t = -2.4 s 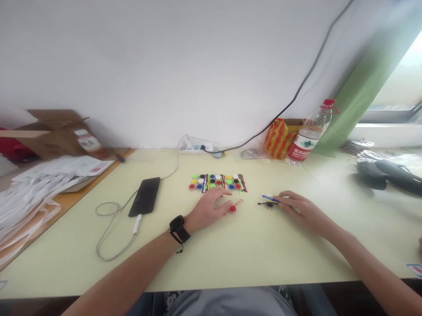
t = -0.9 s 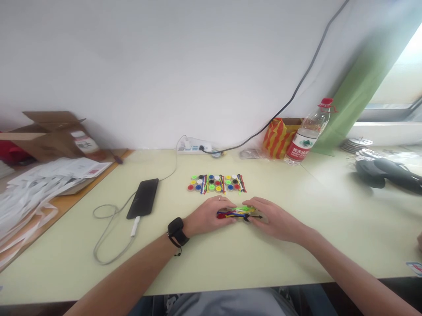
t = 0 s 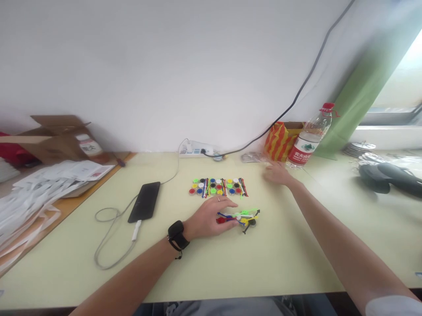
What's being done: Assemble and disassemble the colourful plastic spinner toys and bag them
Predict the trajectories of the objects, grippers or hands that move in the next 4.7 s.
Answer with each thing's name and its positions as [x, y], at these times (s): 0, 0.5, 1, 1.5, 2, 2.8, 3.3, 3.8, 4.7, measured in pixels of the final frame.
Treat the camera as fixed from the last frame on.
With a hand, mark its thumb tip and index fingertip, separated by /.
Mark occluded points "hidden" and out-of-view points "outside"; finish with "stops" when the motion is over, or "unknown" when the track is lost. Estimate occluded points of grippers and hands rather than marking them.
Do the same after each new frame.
clear plastic zip bag: [265, 162] [278, 149] [232, 173] [229, 174] [235, 174] [232, 186] [230, 168] [226, 169] [227, 169]
left hand: [238, 225]/[240, 209] [238, 175]/[237, 156] [231, 165]/[229, 172] [217, 155]/[216, 158] [218, 177]/[216, 174] [223, 175]/[221, 174] [218, 163]/[215, 169] [218, 160]/[216, 165] [219, 165]/[222, 167]
right hand: [264, 173]/[265, 171] [280, 143]/[281, 136] [239, 163]/[234, 146] [237, 175]/[228, 151] [244, 173]/[241, 168] [244, 177]/[242, 177] [246, 152]/[249, 147] [232, 162]/[236, 147] [231, 158]/[234, 161]

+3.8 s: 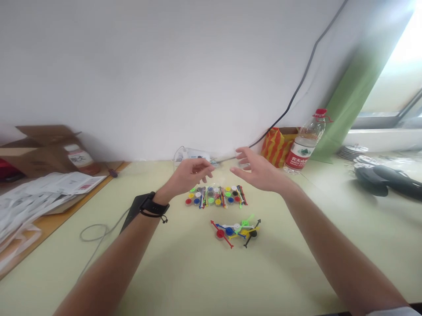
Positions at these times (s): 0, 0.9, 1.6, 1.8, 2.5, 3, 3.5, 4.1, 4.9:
red spinner toy: [220, 233] [220, 233] [220, 233] [220, 233] [220, 233] [220, 233] [220, 233] [214, 204] [229, 184]
clear plastic zip bag: [224, 177] [225, 178] [226, 187] [225, 188] [224, 177] [219, 171] [209, 175] [211, 177] [221, 188]
left hand: [215, 168]/[213, 173] [217, 174]/[220, 175] [223, 182]/[236, 172] [222, 183]/[236, 174] [228, 196]/[239, 164] [212, 186]/[212, 157] [202, 185]/[203, 162] [201, 191]/[206, 165] [221, 197]/[231, 175]
right hand: [230, 170]/[234, 154] [229, 166]/[232, 169] [240, 206]/[217, 188] [243, 216]/[212, 187] [244, 151]/[215, 178] [229, 160]/[228, 165] [217, 245]/[229, 231] [227, 209]/[227, 215] [239, 177]/[237, 177]

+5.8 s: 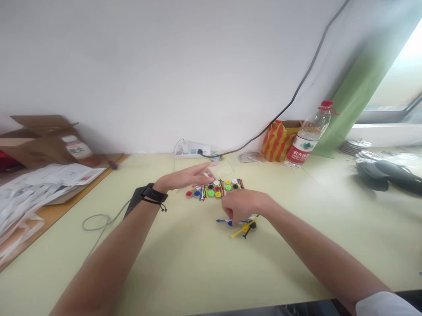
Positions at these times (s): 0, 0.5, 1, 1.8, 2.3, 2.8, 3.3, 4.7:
blue spinner toy: [230, 223] [232, 199] [252, 147] [233, 154] [246, 160] [227, 173] [214, 193] [223, 210]
white spinner toy: [240, 209] [242, 204] [252, 161] [235, 162] [218, 185] hidden hidden hidden
clear plastic zip bag: [216, 177] [214, 177] [216, 179] [215, 183] [215, 184] [216, 186] [216, 187] [220, 199]
left hand: [211, 181]/[217, 163] [209, 177]/[217, 164] [211, 181]/[221, 169] [222, 181]/[233, 168] [221, 182]/[232, 170] [224, 186]/[237, 173] [224, 189]/[237, 176] [227, 208]/[227, 195]
right hand: [237, 225]/[236, 222] [239, 202]/[242, 204] [250, 154]/[250, 157] [231, 160]/[234, 160] [251, 158]/[248, 161] [235, 168]/[232, 169] [227, 170]/[225, 176] [247, 213]/[241, 208]

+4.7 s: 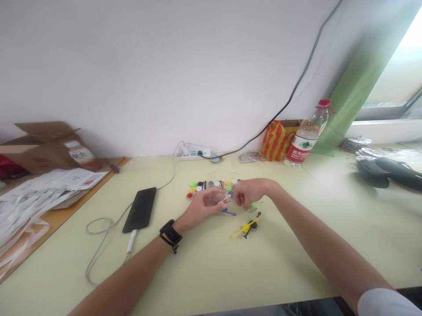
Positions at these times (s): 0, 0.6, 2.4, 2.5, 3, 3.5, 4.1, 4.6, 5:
blue spinner toy: [224, 210] [222, 204] hidden [222, 200] hidden hidden [222, 201] stops
green spinner toy: [251, 207] [236, 166] hidden [215, 198] [214, 197] [213, 198] [214, 200] hidden hidden
yellow spinner toy: [246, 227] [246, 227] [246, 227] [246, 227] [244, 226] [236, 209] [232, 161] [227, 168] [228, 170]
black spinner toy: [253, 225] [253, 225] [253, 225] [253, 225] [254, 228] [240, 221] [227, 175] [218, 199] [216, 202]
clear plastic zip bag: [221, 199] [220, 192] hidden [220, 190] [219, 192] stops
right hand: [248, 213]/[243, 208] [236, 151]/[239, 150] [234, 173]/[226, 176] [236, 183]/[231, 183] [249, 232]/[244, 230] [236, 225]/[237, 214] [230, 172]/[235, 175] [232, 175]/[240, 177] [228, 174]/[234, 178]

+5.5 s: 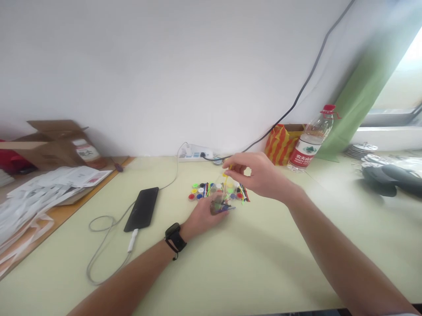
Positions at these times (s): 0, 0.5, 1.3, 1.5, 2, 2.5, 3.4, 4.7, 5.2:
red spinner toy: hidden hidden hidden hidden hidden hidden [225, 222] [225, 228] [221, 230]
blue spinner toy: [224, 207] [224, 208] hidden hidden hidden hidden [234, 220] [232, 226] [230, 230]
green spinner toy: hidden hidden hidden hidden hidden hidden [224, 219] [223, 224] [219, 227]
yellow spinner toy: [226, 175] [229, 183] hidden hidden hidden hidden [240, 210] [238, 211] [236, 218]
black spinner toy: [218, 205] [218, 206] [215, 204] [217, 206] [218, 206] [222, 207] [229, 209] [226, 213] [224, 215]
clear plastic zip bag: [222, 197] [222, 200] [220, 198] [223, 199] [224, 201] [227, 200] [230, 210] [228, 215] [226, 218]
left hand: [229, 212]/[229, 198] [230, 213]/[228, 199] [230, 207]/[228, 202] [231, 211]/[227, 202] [232, 213]/[228, 203] [233, 213]/[232, 203] [223, 197]/[221, 198] stops
right hand: [230, 174]/[227, 177] [231, 181]/[228, 184] [230, 193]/[238, 198] [229, 185]/[238, 194] [235, 188]/[240, 195] [238, 195]/[238, 195] [239, 195]/[240, 198] [241, 196]/[240, 198] [238, 204]/[240, 207]

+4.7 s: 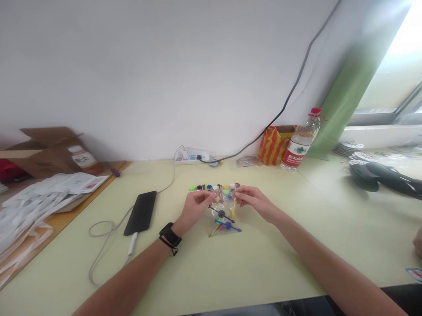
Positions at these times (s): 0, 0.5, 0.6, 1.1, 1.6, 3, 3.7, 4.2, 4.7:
red spinner toy: [221, 227] [218, 230] [219, 232] [229, 233] [220, 237] [222, 239] [222, 238] [220, 234] [223, 243]
blue spinner toy: [228, 226] [226, 229] [226, 232] [236, 229] [227, 235] [230, 238] [229, 236] [227, 233] [230, 241]
green spinner toy: [219, 224] [216, 227] [217, 229] [226, 229] [217, 233] [220, 235] [219, 233] [217, 230] [219, 238]
yellow spinner toy: [233, 212] [232, 218] [232, 220] [239, 217] [233, 224] [235, 225] [235, 224] [233, 222] [236, 229]
black spinner toy: [222, 213] [220, 216] [220, 218] [227, 219] [221, 221] [223, 224] [223, 222] [221, 220] [223, 226]
clear plastic zip bag: [224, 215] [222, 218] [223, 219] [231, 218] [224, 223] [225, 225] [225, 223] [223, 221] [225, 227]
left hand: [217, 196]/[217, 200] [218, 196]/[217, 200] [217, 197]/[217, 203] [222, 210]/[223, 203] [218, 210]/[217, 207] [221, 204]/[221, 199] [220, 201]/[220, 201] [218, 201]/[218, 199] [222, 205]/[221, 204]
right hand: [236, 196]/[235, 198] [233, 205]/[235, 207] [234, 207]/[238, 209] [234, 197]/[233, 199] [234, 199]/[234, 200] [232, 201]/[232, 206] [232, 199]/[233, 203] [231, 201]/[231, 201] [228, 205]/[227, 205]

